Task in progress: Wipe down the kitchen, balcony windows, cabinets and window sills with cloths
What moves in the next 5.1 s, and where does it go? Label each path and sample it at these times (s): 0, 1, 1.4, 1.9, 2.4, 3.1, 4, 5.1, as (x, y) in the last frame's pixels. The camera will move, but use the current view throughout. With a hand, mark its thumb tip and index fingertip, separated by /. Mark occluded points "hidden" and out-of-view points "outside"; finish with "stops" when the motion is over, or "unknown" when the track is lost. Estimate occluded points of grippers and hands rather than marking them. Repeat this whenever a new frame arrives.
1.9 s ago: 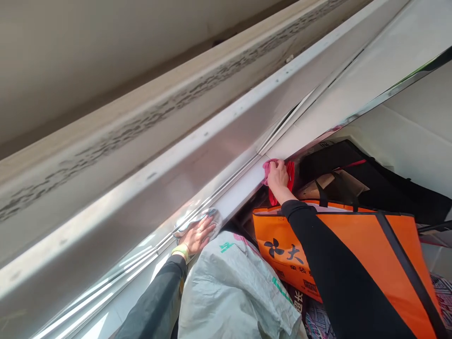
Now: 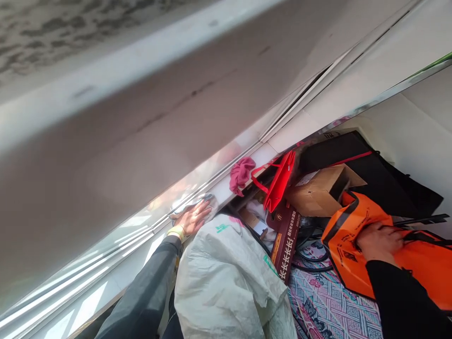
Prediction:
pink cloth: (242, 175) (242, 175) (242, 175) (269, 155) (245, 214) (221, 203) (199, 216) (252, 161)
grey cloth: (202, 206) (203, 206) (202, 204) (203, 205) (202, 204) (197, 208) (190, 212) (255, 152)
orange tote bag: (381, 252) (315, 240) (327, 244) stops
left hand: (202, 219)/(212, 209) (202, 220)/(212, 209) (201, 219)/(212, 208) (202, 220)/(212, 209) (202, 219)/(211, 209) (205, 219)/(211, 210) (192, 226)/(198, 216) (252, 172)/(257, 160)
right hand: (371, 211)/(379, 213) (313, 218)/(311, 217) (264, 200)/(263, 188) (264, 159)/(268, 150) (249, 211)/(244, 208) (227, 192)/(224, 195) (203, 210)/(198, 207) (255, 163)/(254, 153)

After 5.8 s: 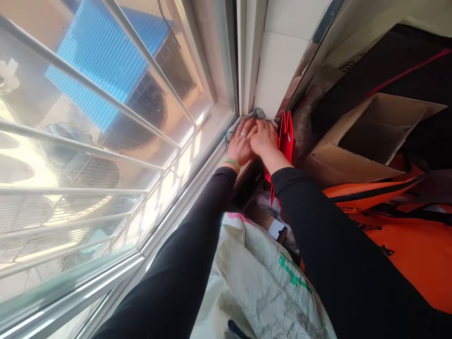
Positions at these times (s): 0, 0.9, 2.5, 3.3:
pink cloth: (254, 127) (259, 124) hidden (208, 182)
grey cloth: (247, 121) (250, 119) (175, 224) (198, 186)
left hand: (255, 142)/(259, 125) (261, 146)/(265, 125) (187, 250)/(184, 231) (217, 202)/(215, 184)

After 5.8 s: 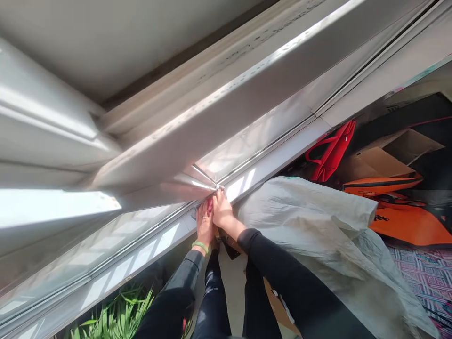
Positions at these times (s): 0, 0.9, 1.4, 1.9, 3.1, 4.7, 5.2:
pink cloth: (210, 205) (223, 195) (173, 236) (178, 255) (182, 228) hidden (190, 224)
grey cloth: (209, 199) (226, 188) (177, 226) (173, 248) (178, 222) hidden (195, 213)
left hand: (212, 216)/(211, 202) (227, 207)/(226, 191) (176, 249)/(181, 234) (172, 270)/(178, 249) (164, 286)/(167, 265) (169, 275)/(174, 261) (170, 284)/(174, 268)
right hand: (213, 210)/(213, 195) (223, 201)/(226, 187) (177, 245)/(175, 225) (182, 260)/(185, 249) (188, 231)/(188, 215) unknown

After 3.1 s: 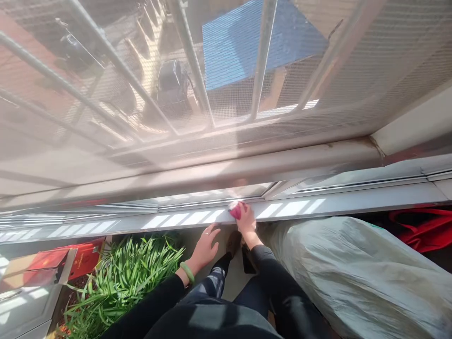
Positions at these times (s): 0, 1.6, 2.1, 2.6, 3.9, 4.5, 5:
pink cloth: (237, 211) hidden (243, 212) (225, 219) (149, 230) (149, 230) (113, 234)
grey cloth: (235, 204) hidden (251, 205) (231, 209) (145, 225) (144, 228) (108, 233)
left hand: (215, 243)/(221, 231) (219, 239)/(225, 231) (216, 246)/(221, 236) (212, 252)/(215, 239) (155, 240)/(151, 230) (158, 239)/(155, 232) (120, 240)/(119, 233)

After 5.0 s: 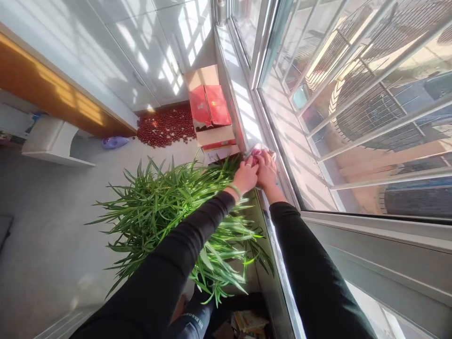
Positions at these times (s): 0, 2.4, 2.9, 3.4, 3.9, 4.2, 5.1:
grey cloth: (258, 149) outside hidden hidden hidden hidden hidden
left hand: (253, 174)/(258, 165) outside unknown

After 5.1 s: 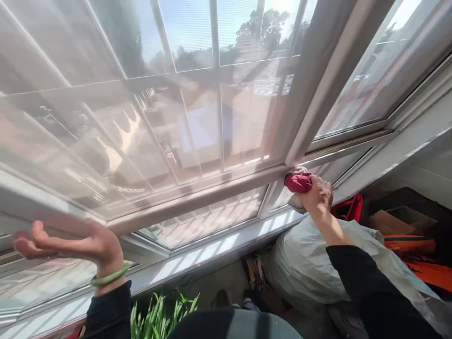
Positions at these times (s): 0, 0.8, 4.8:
pink cloth: (299, 182) (265, 183) (342, 141)
grey cloth: (292, 175) (271, 197) (328, 157)
right hand: (294, 185)/(299, 180) (268, 182)/(266, 169) (335, 144)/(338, 140)

